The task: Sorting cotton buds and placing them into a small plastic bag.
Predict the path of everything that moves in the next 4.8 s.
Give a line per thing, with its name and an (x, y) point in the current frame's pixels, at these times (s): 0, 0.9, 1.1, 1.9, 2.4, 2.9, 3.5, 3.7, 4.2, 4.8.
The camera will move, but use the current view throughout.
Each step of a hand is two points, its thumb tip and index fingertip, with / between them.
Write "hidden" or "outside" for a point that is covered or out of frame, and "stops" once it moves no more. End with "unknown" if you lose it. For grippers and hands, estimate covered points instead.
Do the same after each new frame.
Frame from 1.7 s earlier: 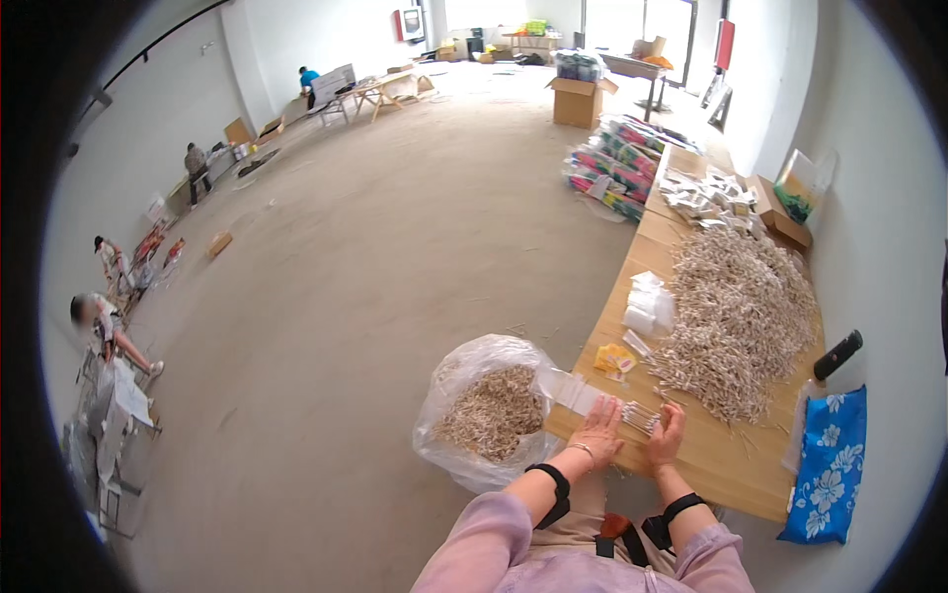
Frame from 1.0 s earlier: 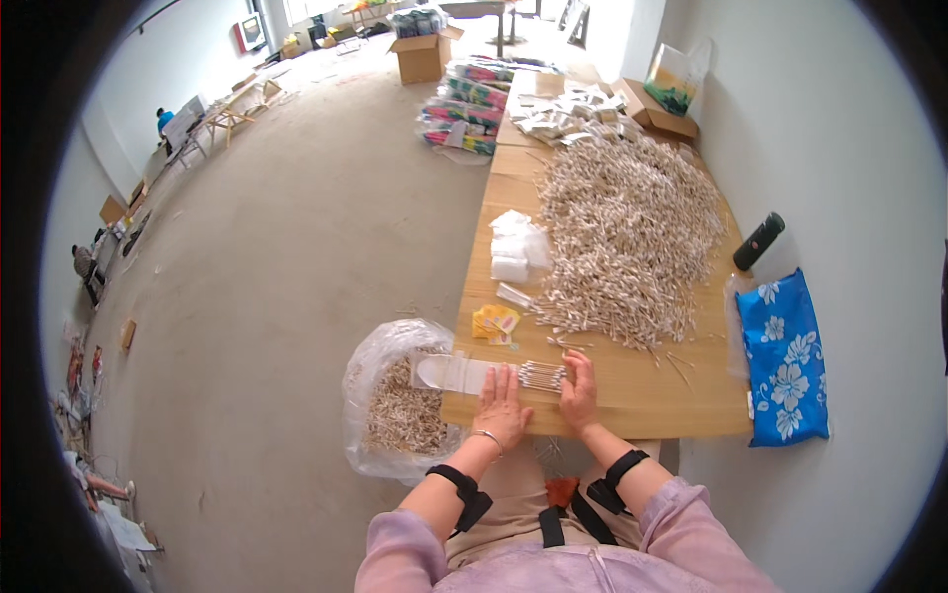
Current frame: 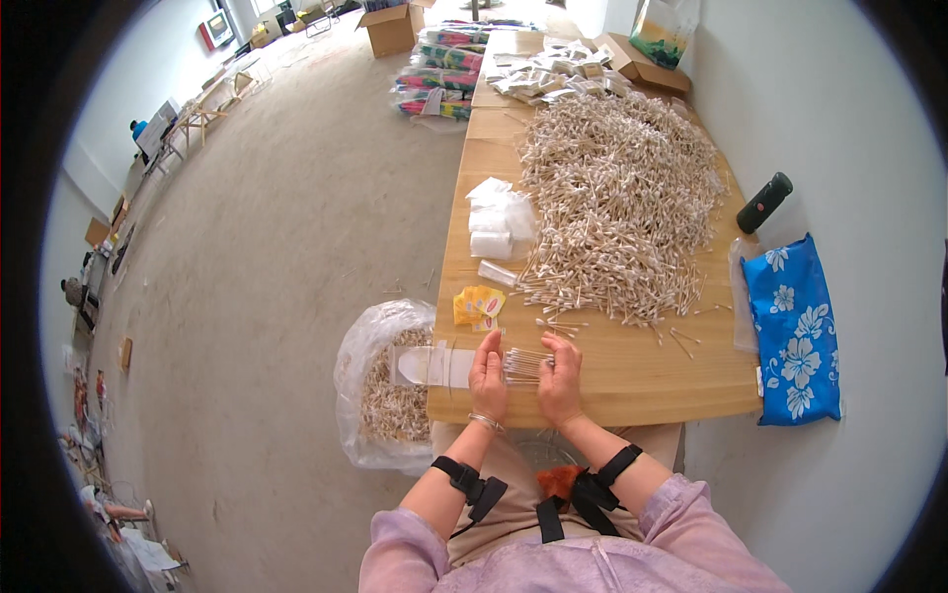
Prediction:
right hand: (544, 364)/(543, 341) (545, 370)/(540, 342) (550, 358)/(544, 338) (540, 364)/(535, 346) (542, 359)/(541, 339) (528, 390)/(530, 385) (530, 379)/(532, 375) (529, 376)/(532, 372) (516, 381)/(521, 382) (518, 376)/(514, 384)

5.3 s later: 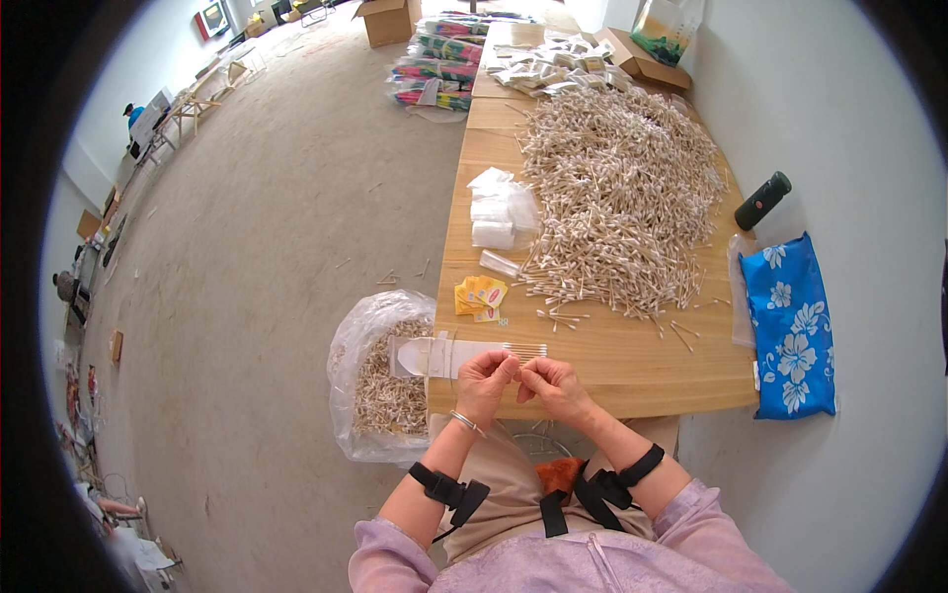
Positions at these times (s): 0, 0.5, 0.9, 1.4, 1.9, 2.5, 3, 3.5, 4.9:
left hand: (513, 359)/(515, 356) (483, 343)/(482, 328) (483, 335)/(491, 318) (478, 337)/(491, 321) unknown
right hand: (519, 374)/(517, 379) (527, 381)/(534, 357) (530, 360)/(537, 330) (520, 383)/(538, 339) (503, 398)/(531, 343) (558, 323)/(562, 318) (529, 341)/(527, 341) (529, 346)/(528, 324) (525, 339)/(526, 336)

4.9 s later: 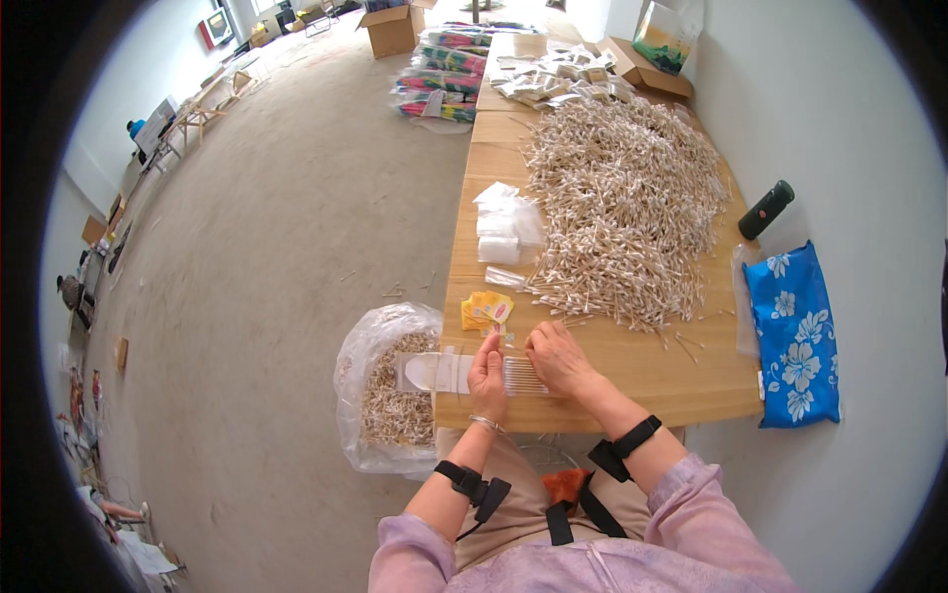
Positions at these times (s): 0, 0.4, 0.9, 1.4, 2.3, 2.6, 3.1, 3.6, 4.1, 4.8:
left hand: (491, 350)/(494, 333) (500, 344)/(504, 338) (514, 354)/(517, 351) (507, 353)/(517, 349) (498, 355)/(507, 351) (482, 348)/(487, 334) (486, 346)/(494, 329) (486, 349)/(494, 331) (492, 352)/(503, 334) (496, 371)/(500, 349)
right hand: (532, 352)/(533, 349) (518, 361)/(522, 356) (518, 362)/(517, 376) (521, 364)/(517, 377) (523, 368)/(525, 373) (536, 350)/(537, 348) (542, 357)/(541, 337) (530, 358)/(526, 341) (538, 356)/(537, 336) (511, 407)/(537, 352)

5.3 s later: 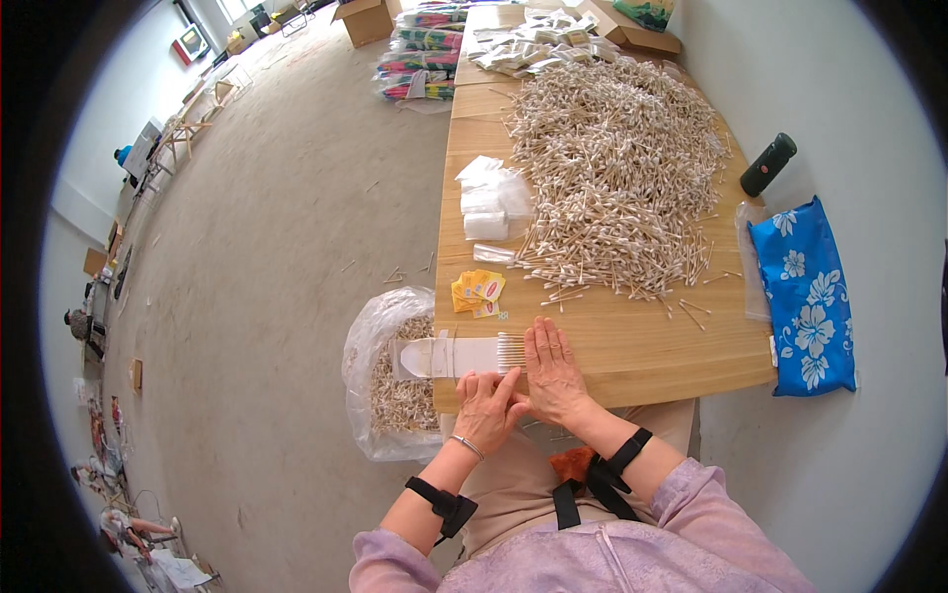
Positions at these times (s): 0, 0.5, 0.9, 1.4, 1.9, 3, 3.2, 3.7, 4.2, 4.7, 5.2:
bunch of cotton buds: (517, 353) (517, 353) (516, 352) (517, 353) (518, 354) (518, 359) (518, 355) (511, 358) (488, 358) (473, 356) (465, 358)
left hand: (526, 406)/(516, 370) (529, 402)/(515, 362) (529, 394)/(513, 356) (526, 387)/(513, 350) (521, 378)/(510, 343) (514, 378)/(510, 337) (511, 374)/(504, 340) (497, 352)/(485, 329) (453, 342)/(465, 321) (472, 360)/(456, 319) (432, 379)/(435, 338)

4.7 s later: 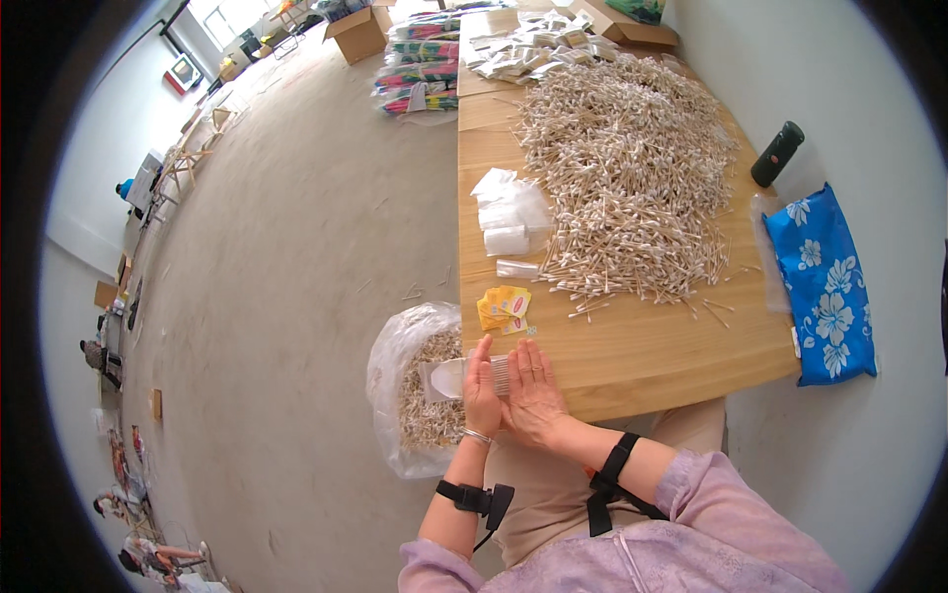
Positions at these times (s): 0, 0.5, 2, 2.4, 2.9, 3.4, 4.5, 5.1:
bunch of cotton buds: (504, 375) (494, 377) (452, 381) (451, 381) (463, 379) stops
small yellow label card: hidden hidden hidden hidden (517, 302) (527, 300) (478, 371) (468, 374)
left hand: (502, 378)/(483, 338) (462, 398)/(462, 358) (450, 367)/(457, 365) (451, 364)/(458, 363) stops
right hand: (497, 403)/(515, 353) (493, 408)/(511, 353) (461, 412)/(470, 356) (467, 412)/(468, 357) (516, 306)/(526, 282) (525, 302)/(528, 291) (484, 363)/(485, 360) (485, 368)/(489, 360)

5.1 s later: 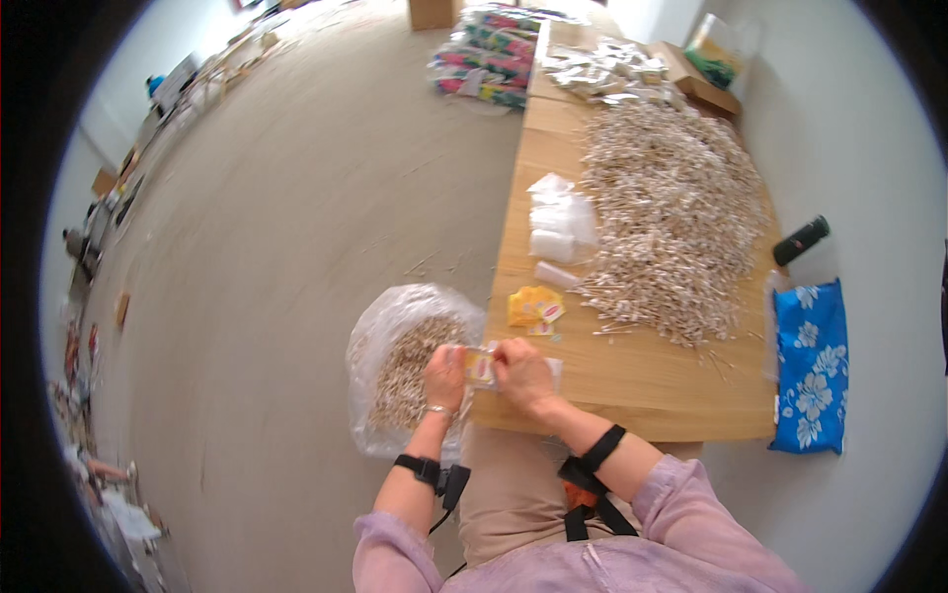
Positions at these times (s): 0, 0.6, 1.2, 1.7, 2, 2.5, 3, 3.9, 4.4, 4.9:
small handful of cotton buds: hidden hidden (670, 338) (670, 336) (665, 346) (655, 345) (600, 362) (586, 366) stops
left hand: (461, 347)/(458, 355) (439, 346)/(422, 337) (584, 347)/(587, 323) (578, 366)/(579, 358) (595, 353)/(594, 323) (575, 375)/(577, 372) (576, 379)/(580, 359) (576, 378)/(581, 364) (575, 376)/(579, 352) (576, 372)/(579, 362)
right hand: (493, 363)/(498, 356) (590, 356)/(598, 323) (657, 361)/(672, 340) (656, 348)/(656, 327) (656, 386)/(659, 362) (647, 350)/(650, 335) (604, 360)/(600, 349) (598, 354)/(592, 348) (617, 376)/(621, 359) (648, 357)/(653, 352)

